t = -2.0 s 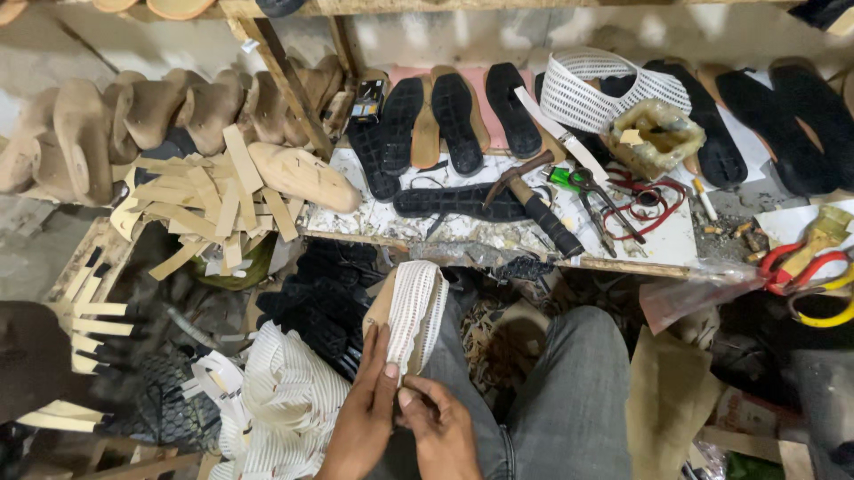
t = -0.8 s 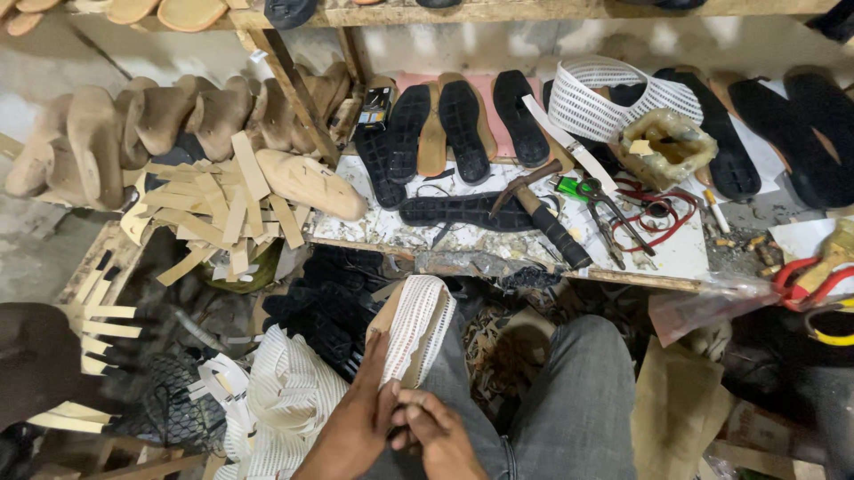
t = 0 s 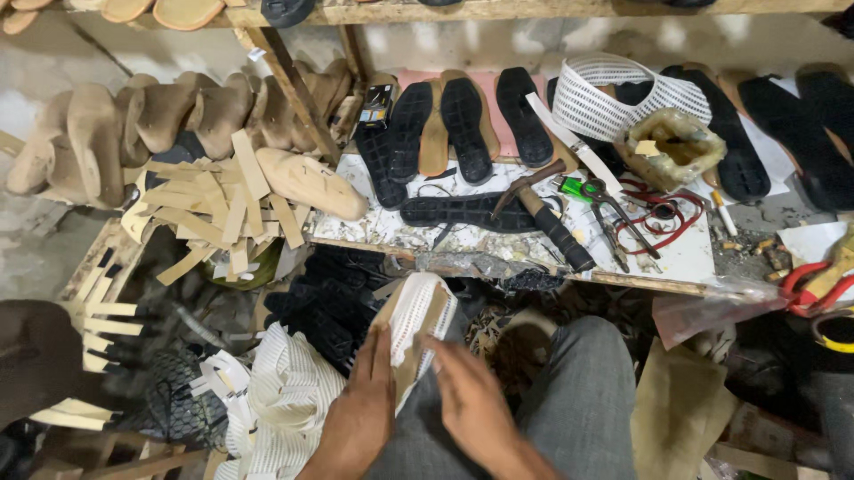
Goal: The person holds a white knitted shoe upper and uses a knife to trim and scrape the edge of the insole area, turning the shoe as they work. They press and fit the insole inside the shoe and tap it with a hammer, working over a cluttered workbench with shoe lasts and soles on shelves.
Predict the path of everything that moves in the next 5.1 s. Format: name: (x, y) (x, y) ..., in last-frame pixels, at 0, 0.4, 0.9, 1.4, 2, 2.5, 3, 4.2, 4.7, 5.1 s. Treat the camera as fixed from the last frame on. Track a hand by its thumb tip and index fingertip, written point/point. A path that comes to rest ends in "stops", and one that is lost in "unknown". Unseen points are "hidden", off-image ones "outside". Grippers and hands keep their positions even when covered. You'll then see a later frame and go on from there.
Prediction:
white knitted shoe on a last: (415, 336) (413, 341) (401, 357) (406, 358) (404, 367) (396, 369) (402, 374) (399, 388) (418, 376) (413, 375)
hammer with black-wrapped handle: (544, 217) (544, 217) (544, 217) (544, 217) (544, 217) (549, 196) (474, 369) (508, 420) (468, 463) outside
left hand: (390, 376)/(381, 326) (401, 359)/(403, 321) (406, 357)/(392, 318) (400, 310)/(400, 291) (414, 338)/(403, 293) (388, 306)/(397, 283) (354, 295)/(404, 283) (408, 365)/(393, 306) (357, 315)/(409, 298) (357, 312)/(406, 299)
right hand: (441, 371)/(426, 334) (437, 351)/(436, 324) (436, 341)/(435, 330) (463, 341)/(458, 331) (464, 337)/(461, 304) (544, 227)/(555, 191) (469, 387)/(468, 352) (509, 437)/(517, 391) (463, 465)/(456, 414) (456, 465)/(436, 431)

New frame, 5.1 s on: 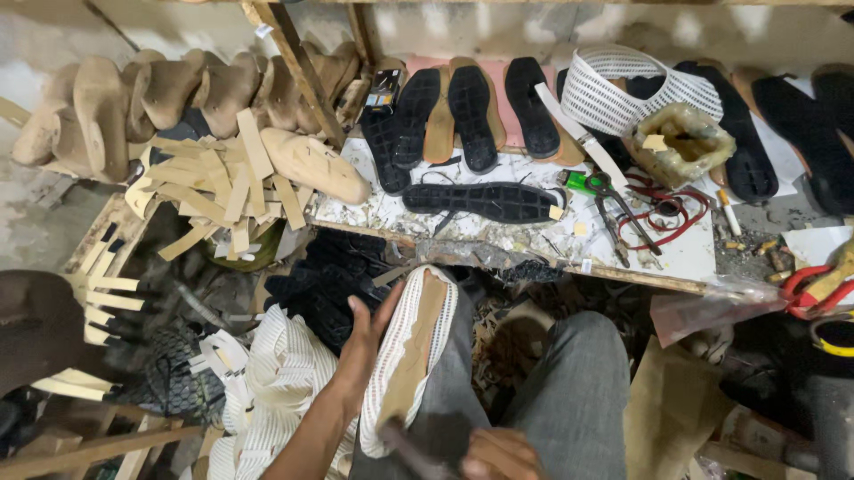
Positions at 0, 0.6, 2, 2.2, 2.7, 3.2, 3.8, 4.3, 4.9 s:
white knitted shoe on a last: (410, 360) (408, 353) (410, 343) (410, 347) (415, 324) (416, 325) (422, 321) (415, 321) (423, 309)
hammer with black-wrapped handle: (434, 467) (464, 389) (527, 215) (539, 223) stops
metal lasting pliers: (617, 213) (617, 213) (617, 213) (608, 189) (655, 192) (428, 353) (421, 356) (508, 269) (420, 348)
left hand: (356, 296)/(406, 286) (375, 296)/(403, 288) (374, 372)/(343, 342) (382, 398)/(360, 360) (391, 353)/(382, 320) (401, 382)/(385, 317) (400, 378)/(386, 323) (397, 362)/(383, 318) (404, 360)/(390, 323)
right hand: (448, 450)/(430, 417) (458, 403)/(451, 366) (533, 235)/(539, 209) (578, 214)/(590, 189) (617, 212)/(634, 207) (455, 373)/(447, 359) (455, 374)/(442, 349) (499, 262)/(479, 275) (438, 361)/(451, 356)

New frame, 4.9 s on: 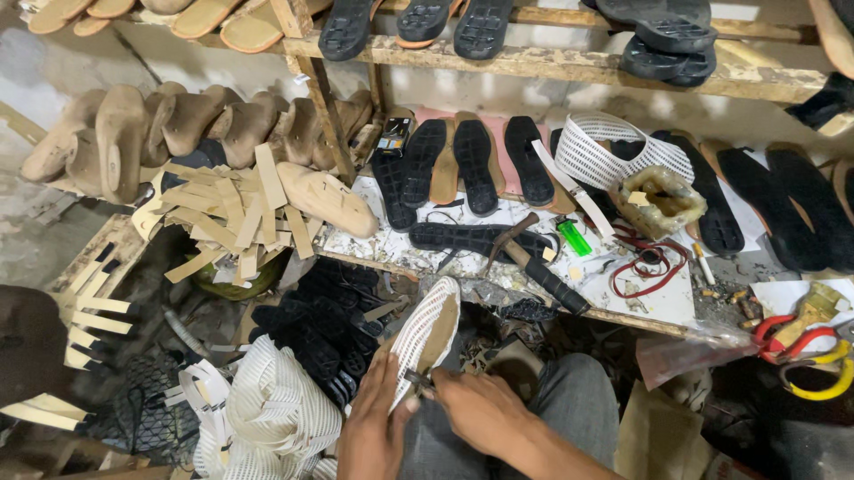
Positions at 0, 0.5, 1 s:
metal lasting pliers: (422, 381) (447, 360) (440, 355)
left hand: (401, 395)/(389, 356) (409, 388)/(405, 340) (395, 403)/(411, 347)
right hand: (436, 396)/(448, 392) (465, 379)/(465, 375) (456, 369)/(455, 356)

